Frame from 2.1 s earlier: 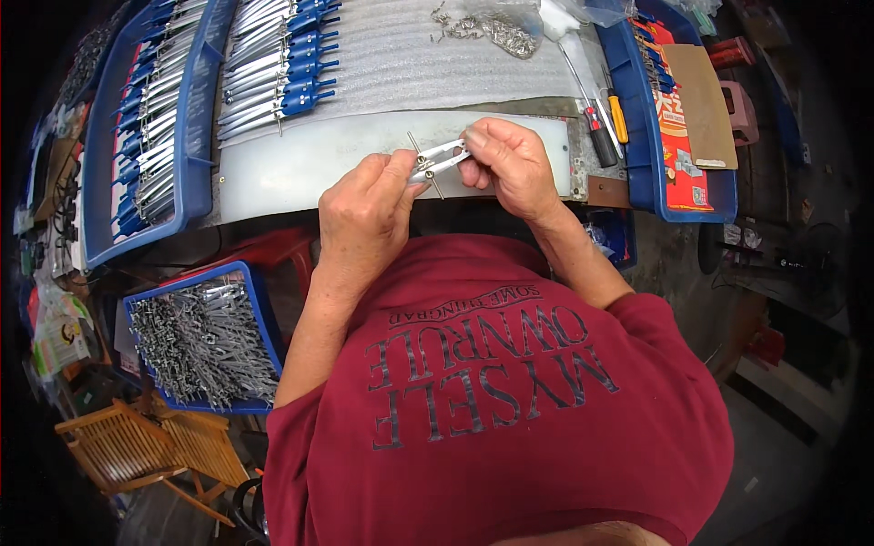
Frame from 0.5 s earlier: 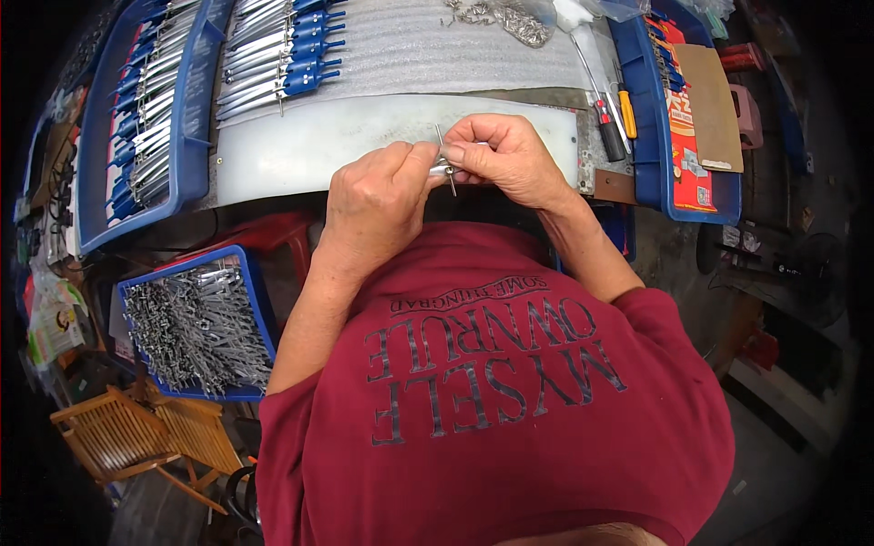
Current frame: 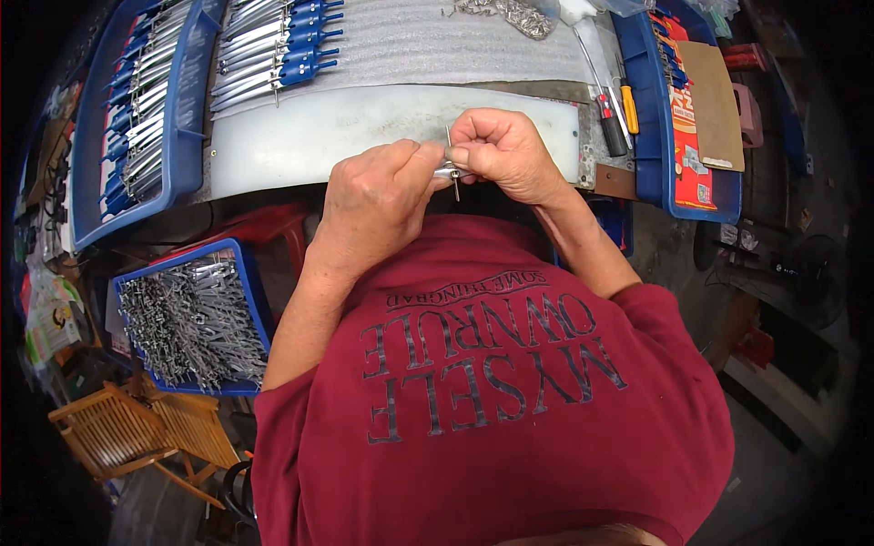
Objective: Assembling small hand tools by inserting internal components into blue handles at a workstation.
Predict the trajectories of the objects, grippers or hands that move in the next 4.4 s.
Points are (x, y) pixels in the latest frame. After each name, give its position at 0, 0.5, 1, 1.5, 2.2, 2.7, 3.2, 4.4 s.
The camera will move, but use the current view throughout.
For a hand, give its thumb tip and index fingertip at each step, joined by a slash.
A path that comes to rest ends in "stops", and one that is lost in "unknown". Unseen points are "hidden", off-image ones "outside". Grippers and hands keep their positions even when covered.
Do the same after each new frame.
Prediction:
silver metal compass body: (448, 167) (447, 164) (447, 166) (446, 158) (440, 147) (439, 147) (443, 157) (432, 139)
left hand: (440, 182)/(433, 160) (438, 176)/(432, 159) (441, 181)/(427, 165) (436, 170)/(425, 159) (430, 162)/(420, 150) (427, 162)/(422, 148) (433, 173)/(426, 151) (418, 155)/(416, 132)
right hand: (449, 153)/(450, 154) (451, 148)/(451, 154) (448, 151)/(452, 158) (451, 145)/(448, 149) (447, 152)/(443, 130) (451, 152)/(442, 127) (457, 170)/(451, 138) (462, 144)/(456, 113)

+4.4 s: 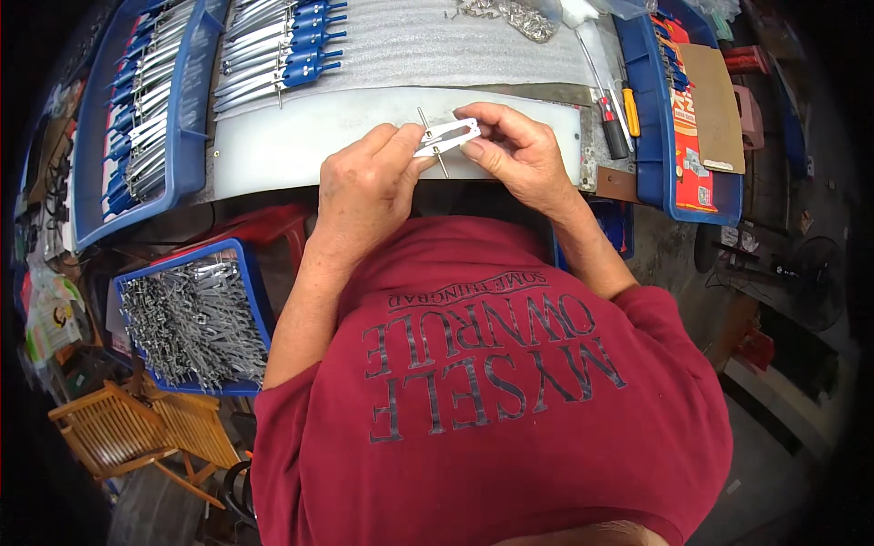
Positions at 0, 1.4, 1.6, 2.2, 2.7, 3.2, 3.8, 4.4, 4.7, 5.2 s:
silver metal compass body: (434, 141) (415, 113) (411, 116) (413, 119) (410, 119) (410, 120) (415, 118) (412, 123) (411, 129) (410, 130)
left hand: (421, 157)/(419, 133) (404, 132)/(402, 110) (400, 134)/(399, 114) (401, 139)/(399, 116) (401, 135)/(399, 114) (401, 135)/(400, 113) (404, 137)/(401, 117) (401, 141)/(399, 122) stops

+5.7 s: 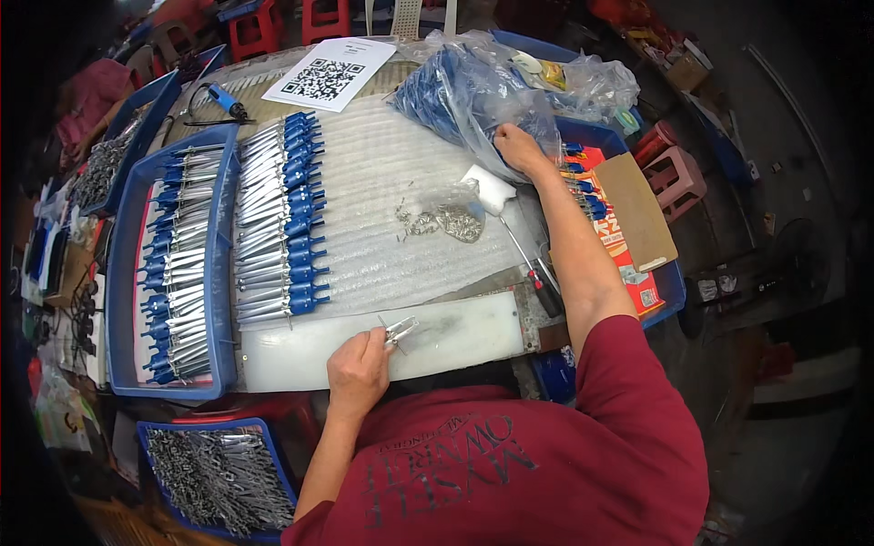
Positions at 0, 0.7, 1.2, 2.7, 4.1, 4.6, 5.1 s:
silver metal compass body: (391, 334) (391, 329) (398, 336) (402, 342) (409, 350) stops
blue plastic handle cap: hidden (497, 216) (453, 277) (444, 314) (429, 335) (433, 346) (431, 347)
left hand: (385, 347)/(382, 337) (388, 343)/(383, 334) (395, 349)/(389, 334) (397, 357)/(391, 343) (407, 364)/(400, 352) stops
right hand: (494, 141)/(498, 136) (503, 181)/(494, 187) (462, 250)/(453, 258) (456, 284)/(457, 301) (442, 311)/(446, 322) (438, 361)/(429, 336) (437, 364)/(428, 336)

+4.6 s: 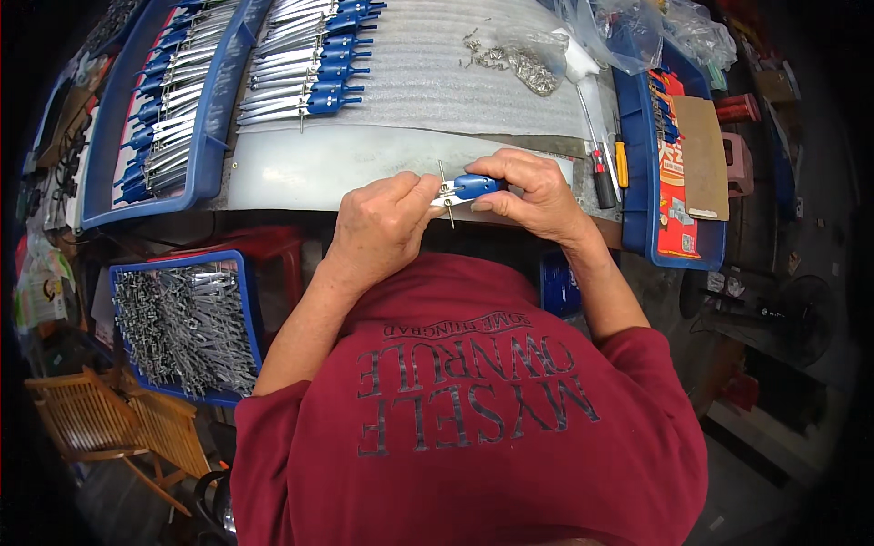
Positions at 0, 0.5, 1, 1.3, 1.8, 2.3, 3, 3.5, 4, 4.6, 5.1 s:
silver metal compass body: (447, 192) (445, 189) (446, 186) (447, 184) (446, 184) (447, 186) (447, 186) (447, 185) (447, 185) (440, 179) (430, 164)
blue plastic handle cap: (474, 187) (472, 186) (471, 181) (474, 179) (474, 177) (476, 178) (476, 178) (474, 178) (474, 179) (469, 172) (456, 156)
left hand: (434, 208)/(436, 187) (432, 204)/(436, 183) (432, 202)/(435, 179) (436, 200)/(436, 179) (440, 200)/(435, 181) (438, 203)/(437, 181) (436, 200)/(435, 182) (436, 201)/(435, 179) (435, 201)/(434, 179) (430, 193)/(429, 174) (416, 180)/(420, 159)
right hand: (476, 206)/(472, 173) (475, 208)/(472, 172) (474, 204)/(473, 167) (476, 200)/(477, 163) (475, 198)/(475, 162) (477, 198)/(476, 163) (476, 199)/(476, 161) (474, 197)/(475, 161) (474, 199)/(475, 161) (493, 190)/(491, 141) (537, 106)/(537, 98)

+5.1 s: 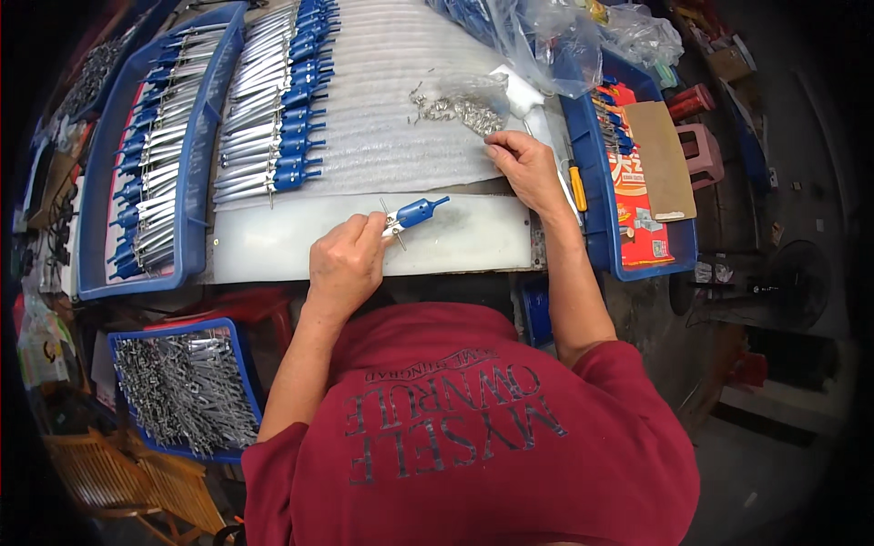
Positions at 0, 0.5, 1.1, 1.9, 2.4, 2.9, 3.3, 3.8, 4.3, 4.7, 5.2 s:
right hand: (489, 149)/(488, 140) (461, 119)/(461, 113) (462, 113)/(465, 112) (464, 120)/(470, 117) (438, 201)/(446, 200) (440, 207)/(446, 206) (436, 206)/(445, 203) (435, 204)/(438, 201) (430, 206)/(443, 199) (463, 128)/(463, 123) (457, 118)/(456, 113)

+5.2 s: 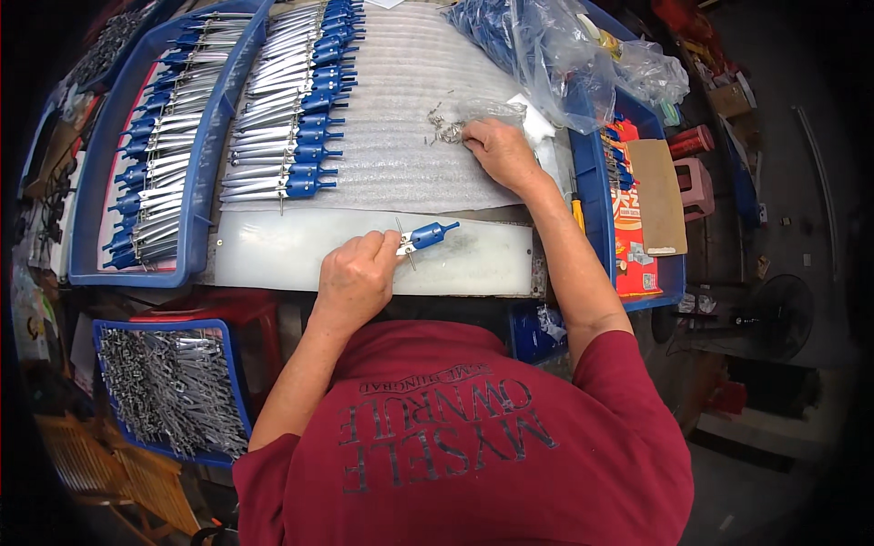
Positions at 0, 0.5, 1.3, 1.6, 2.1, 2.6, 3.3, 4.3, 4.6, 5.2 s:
right hand: (469, 142)/(469, 136) (473, 145)/(472, 142) (475, 147)/(479, 145) (461, 200)/(471, 202) (446, 231)/(450, 226) (443, 231)/(451, 227) (442, 232)/(452, 226) (451, 258)/(443, 253) (452, 262)/(446, 254) (453, 268)/(445, 261)

